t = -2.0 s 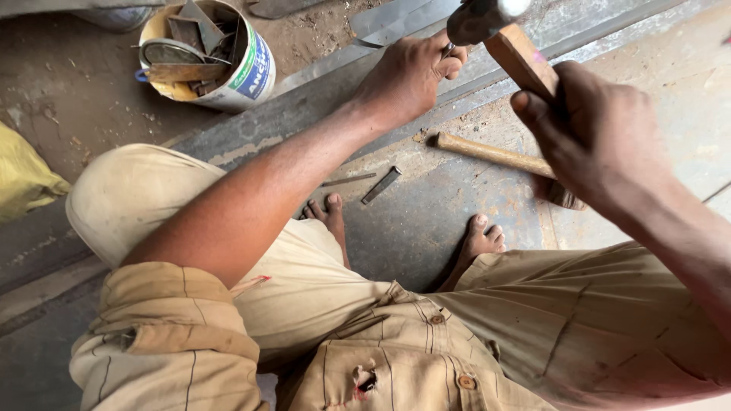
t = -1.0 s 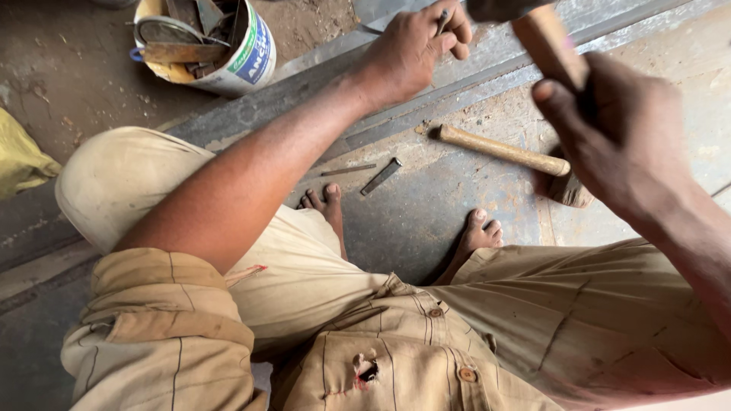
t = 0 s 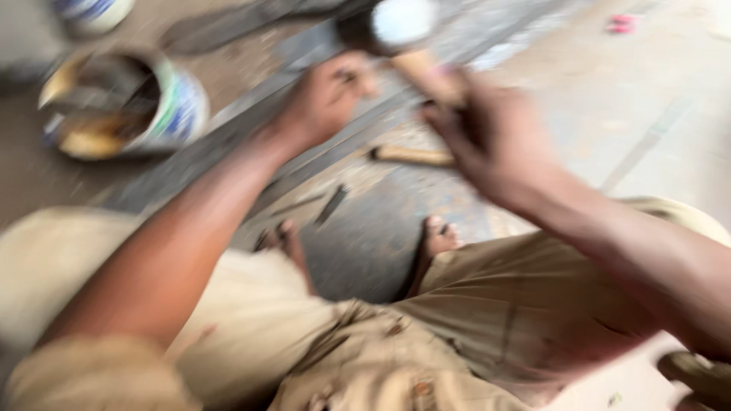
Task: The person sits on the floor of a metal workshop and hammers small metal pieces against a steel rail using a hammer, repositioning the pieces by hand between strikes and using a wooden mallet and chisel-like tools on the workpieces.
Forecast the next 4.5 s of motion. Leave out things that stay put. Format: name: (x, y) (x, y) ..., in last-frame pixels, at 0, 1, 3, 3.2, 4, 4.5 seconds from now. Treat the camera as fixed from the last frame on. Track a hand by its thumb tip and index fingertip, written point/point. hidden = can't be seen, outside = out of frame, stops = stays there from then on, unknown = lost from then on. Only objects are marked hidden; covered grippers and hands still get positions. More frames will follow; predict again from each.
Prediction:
steel hammer with wooden handle: (432, 75) (471, 115) (502, 139) (526, 168) (474, 155) (512, 184)
thin metal rod: (344, 78) (339, 73) (315, 134) (331, 125) (308, 94) (318, 90)
left hand: (357, 84)/(362, 88) (322, 81)/(322, 70) (345, 153)/(351, 151) (346, 144)/(355, 144) (305, 105)/(304, 95) (310, 90)/(299, 75)
right hand: (425, 109)/(436, 94) (442, 107)/(445, 155) (479, 146)/(470, 162) (519, 147)/(506, 162) (458, 154)/(458, 176) (491, 172)/(485, 191)

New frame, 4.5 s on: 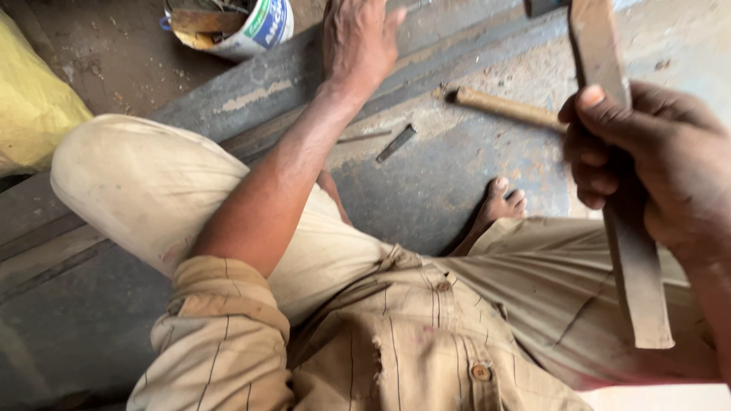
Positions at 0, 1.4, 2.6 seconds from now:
steel hammer with wooden handle: (608, 114) (672, 52) (725, 81)
flat steel chisel: (396, 143) hidden outside
thin metal rod: (411, 8) hidden (354, 34)
left hand: (403, 8)/outside outside outside
right hand: (586, 95)/(572, 122) (610, 49)/(622, 68) outside

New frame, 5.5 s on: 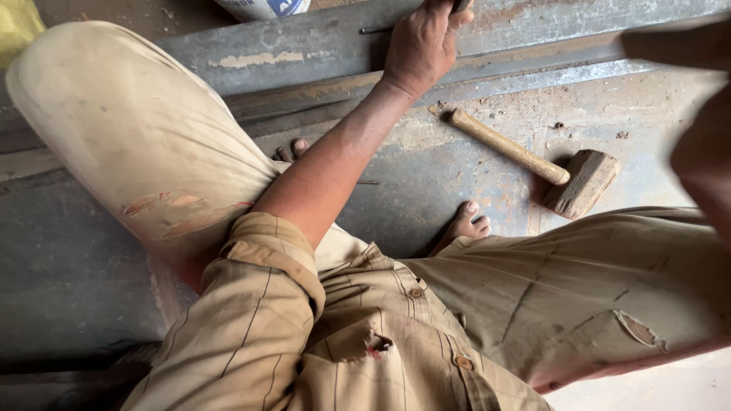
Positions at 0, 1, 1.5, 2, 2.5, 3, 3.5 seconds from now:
steel hammer with wooden handle: (674, 46) (692, 189) (684, 182) (698, 138) (611, 35) (684, 178) (541, 18)
flat steel chisel: (459, 6) hidden hidden hidden outside outside outside
right hand: (670, 35)/(662, 53) (632, 45)/(631, 101) (633, 60)/(636, 104) (670, 43)/(665, 74) (578, 55)/(588, 71) (700, 40)/(670, 65) (539, 60)/(577, 75)

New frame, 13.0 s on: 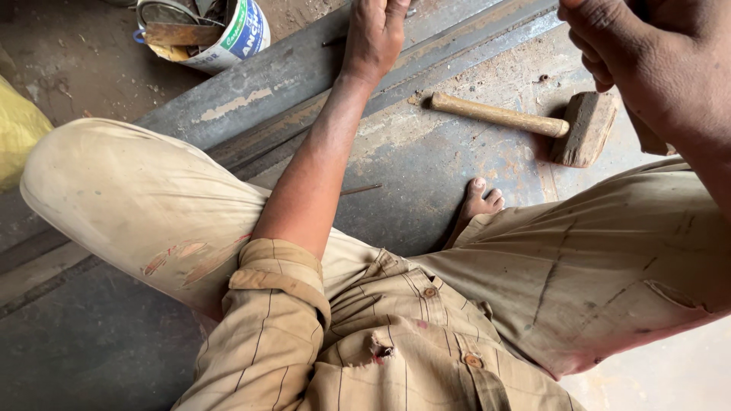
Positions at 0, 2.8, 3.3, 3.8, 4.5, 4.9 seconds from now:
steel hammer with wooden handle: (646, 128) (645, 133) (672, 133) (676, 74) (642, 145) (647, 112)
right hand: outside/(567, 29) (640, 4)/(615, 50) (634, 17)/(645, 74) outside/(658, 36) (588, 8)/(575, 44) outside/(643, 55)

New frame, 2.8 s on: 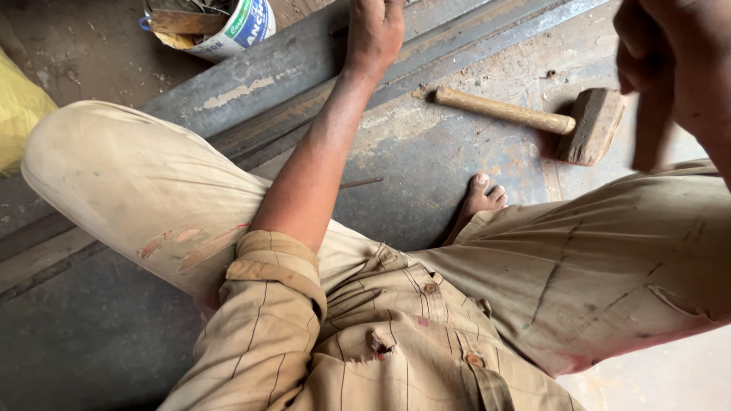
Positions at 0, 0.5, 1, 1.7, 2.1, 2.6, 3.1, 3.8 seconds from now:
steel hammer with wooden handle: (653, 126) (682, 128) (688, 65) (649, 137) (656, 105) outside (656, 124) (661, 134)
right hand: outside/(624, 39) (646, 6)/(656, 66) outside/(670, 25) outside/(582, 31) outside/(654, 46) outside/(539, 15) outside/(599, 20) outside/(592, 28)

